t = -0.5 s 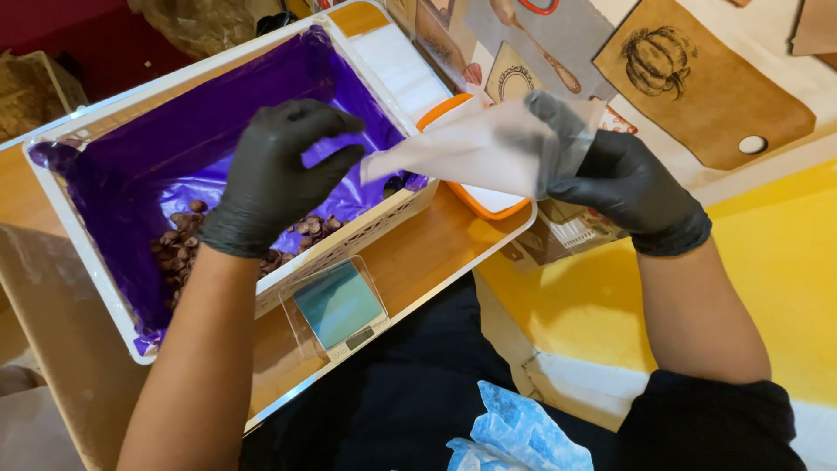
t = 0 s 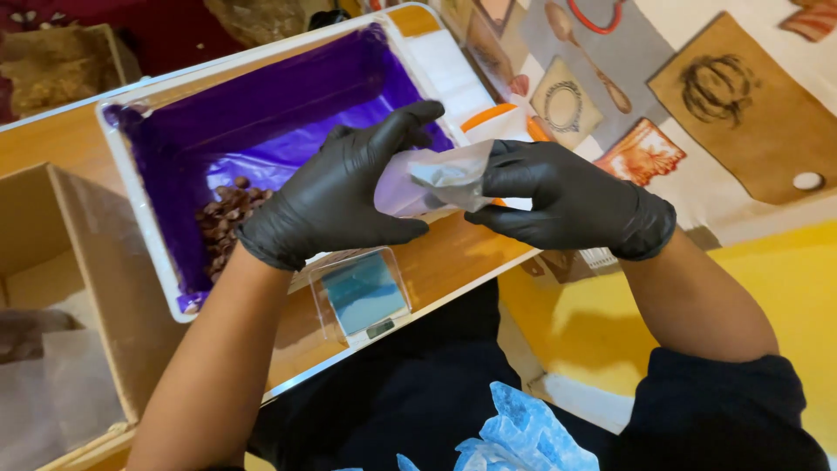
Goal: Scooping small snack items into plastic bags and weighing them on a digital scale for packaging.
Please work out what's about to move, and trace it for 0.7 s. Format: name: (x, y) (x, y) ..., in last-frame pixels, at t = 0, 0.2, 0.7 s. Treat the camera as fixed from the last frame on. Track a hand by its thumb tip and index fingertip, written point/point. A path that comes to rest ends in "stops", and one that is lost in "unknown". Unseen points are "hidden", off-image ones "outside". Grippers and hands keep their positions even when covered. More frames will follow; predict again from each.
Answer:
translucent plastic bag: (432, 181) (382, 189) (186, 185)
left hand: (419, 226)/(439, 108) (371, 219)/(385, 151) (227, 201)/(146, 172)
right hand: (472, 218)/(455, 201) (442, 214)/(414, 188) (442, 160)/(422, 160)

